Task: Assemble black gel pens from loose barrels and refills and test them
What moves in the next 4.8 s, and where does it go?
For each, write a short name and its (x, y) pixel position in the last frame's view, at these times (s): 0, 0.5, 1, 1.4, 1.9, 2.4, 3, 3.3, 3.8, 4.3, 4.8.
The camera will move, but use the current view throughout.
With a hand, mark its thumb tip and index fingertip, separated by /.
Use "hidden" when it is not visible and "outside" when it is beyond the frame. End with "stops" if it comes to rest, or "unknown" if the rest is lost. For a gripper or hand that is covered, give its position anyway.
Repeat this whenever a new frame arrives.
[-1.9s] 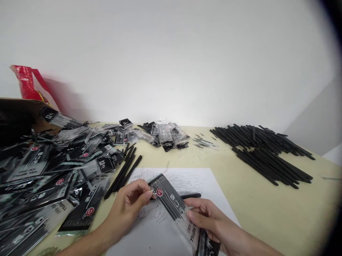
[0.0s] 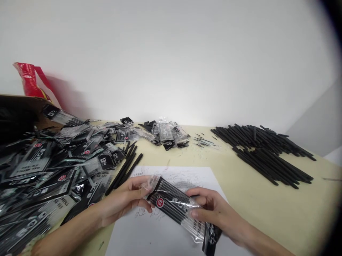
clear and black refill packet: (182, 211) (182, 220) (179, 221) (178, 208) (177, 203) (179, 201) (183, 202) (186, 204) (191, 197) (210, 186) (246, 187)
bunch of thin black refills: hidden hidden hidden hidden hidden hidden hidden hidden (166, 192) (151, 177) (151, 176)
left hand: (154, 187)/(161, 185) (162, 204)/(164, 194) (160, 199)/(161, 199) (156, 186)/(156, 189) (150, 186)/(156, 185) (149, 185)/(155, 185) (150, 187)/(152, 191) (145, 190)/(153, 189) (146, 182)/(150, 181) (144, 175)/(146, 175) (144, 175)/(146, 174)
right hand: (190, 212)/(185, 198) (188, 219)/(184, 204) (189, 224)/(184, 206) (192, 209)/(185, 191) (191, 201)/(188, 188) (195, 196)/(191, 185) (193, 203)/(188, 187) (192, 209)/(188, 189) (196, 200)/(191, 184) (216, 188)/(210, 183) (253, 187)/(242, 182)

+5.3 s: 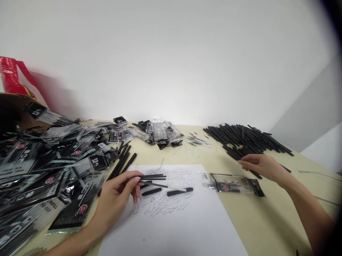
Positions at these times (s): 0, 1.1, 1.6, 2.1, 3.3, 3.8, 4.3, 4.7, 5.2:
bunch of thin black refills: (147, 177) (171, 208) (173, 206) (173, 206) (174, 208) (174, 207) (181, 202) (181, 194) (176, 203)
left hand: (138, 178)/(142, 177) (155, 202)/(161, 196) (154, 195)/(156, 197) (155, 194)/(151, 208) (153, 194)/(149, 208) (155, 193)/(144, 208) (143, 178)/(133, 195) (149, 180)/(148, 190) (158, 194)/(151, 206)
right hand: (238, 161)/(241, 165) (176, 214)/(186, 233) (177, 205)/(182, 223) (179, 202)/(176, 218) (180, 204)/(192, 223) (180, 203)/(197, 218) (185, 198)/(199, 212) (185, 192)/(195, 210) (181, 199)/(185, 219)

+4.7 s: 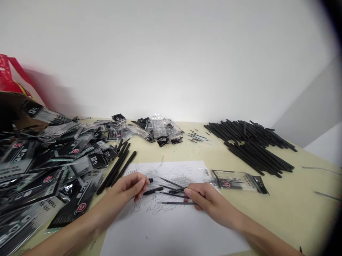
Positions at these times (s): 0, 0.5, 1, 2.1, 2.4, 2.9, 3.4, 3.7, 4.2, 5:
bunch of thin black refills: (181, 193) (175, 202) (176, 202) (178, 198) (177, 199) (178, 197) (177, 199) (178, 198) (179, 200) (186, 186)
left hand: (148, 178)/(148, 189) (157, 192)/(150, 205) (152, 188)/(138, 206) (156, 191)/(153, 203) (156, 187)/(155, 203) (157, 192)/(155, 202) (158, 190)/(153, 203) (157, 190)/(154, 206) (157, 192)/(151, 212) (150, 183)/(153, 194)
right hand: (185, 190)/(196, 208) (181, 198)/(185, 218) (182, 197)/(196, 216) (182, 194)/(191, 213) (181, 197)/(187, 215) (182, 192)/(193, 209) (181, 197)/(188, 214) (181, 197)/(191, 214) (184, 199)/(194, 217) (191, 185)/(194, 202)

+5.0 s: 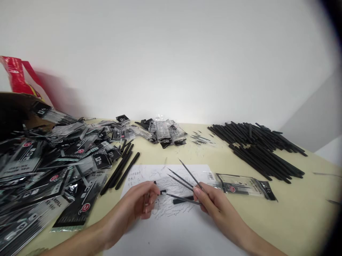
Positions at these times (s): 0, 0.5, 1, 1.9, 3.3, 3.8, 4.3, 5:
clear and black refill packet: (244, 186) (244, 186) (244, 186) (244, 186) (251, 189) (252, 191) (262, 199) (266, 204)
bunch of thin black refills: (190, 188) (185, 196) (185, 197) (232, 165) (235, 170) stops
left hand: (153, 184)/(157, 196) (163, 197)/(155, 213) (160, 192)/(146, 212) (177, 179)/(176, 187) (190, 183)/(194, 185) (218, 182)/(219, 190) (232, 180)/(228, 186) (214, 179)/(214, 181)
right hand: (195, 188)/(198, 205) (189, 196)/(191, 210) (188, 198)/(189, 212) (234, 168)/(230, 167) (239, 193)/(231, 178) (239, 194)/(241, 191) (237, 197)/(252, 193) (240, 201)/(250, 192)

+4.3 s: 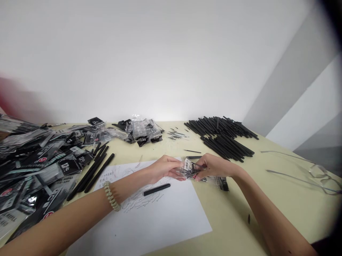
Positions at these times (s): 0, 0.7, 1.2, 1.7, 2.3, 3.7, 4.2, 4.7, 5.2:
clear and black refill packet: (206, 176) (211, 180) (209, 178) (211, 180) (219, 179) (228, 177) stops
bunch of thin black refills: hidden hidden (189, 170) (190, 170) (177, 161) (169, 183) (172, 189) (161, 188) (161, 189)
left hand: (189, 166)/(189, 172) (180, 168)/(180, 170) (177, 165)/(181, 169) (180, 161)/(183, 166) (168, 157)/(170, 158) (167, 176)/(178, 172) (171, 179)/(179, 185) (152, 184)/(153, 197) (151, 187)/(155, 189)
right hand: (195, 180)/(208, 174) (198, 183)/(206, 174) (197, 185)/(199, 180) (198, 184)/(202, 185) (207, 185)/(208, 186) (162, 194)/(158, 207) (162, 195)/(164, 212) (164, 187)/(169, 200) (164, 189)/(166, 196)

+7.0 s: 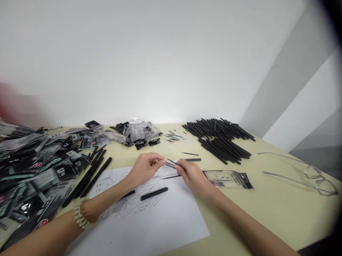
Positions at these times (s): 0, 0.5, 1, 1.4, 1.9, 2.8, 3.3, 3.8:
bunch of thin black refills: (177, 168) (174, 171) (175, 170) (183, 163) (184, 160) (183, 157) (187, 158) (186, 158)
left hand: (166, 160)/(165, 167) (160, 161)/(150, 172) (157, 160)/(146, 169) (152, 147)/(146, 159) (174, 157)/(172, 163) (142, 145)/(142, 151) (174, 155)/(174, 158) (175, 159)/(175, 164)
right hand: (178, 166)/(178, 172) (174, 169)/(177, 175) (178, 169)/(181, 175) (184, 160)/(183, 164) (185, 159)/(184, 164) (186, 157)/(188, 167) (188, 157)/(189, 164) (189, 157)/(189, 163)

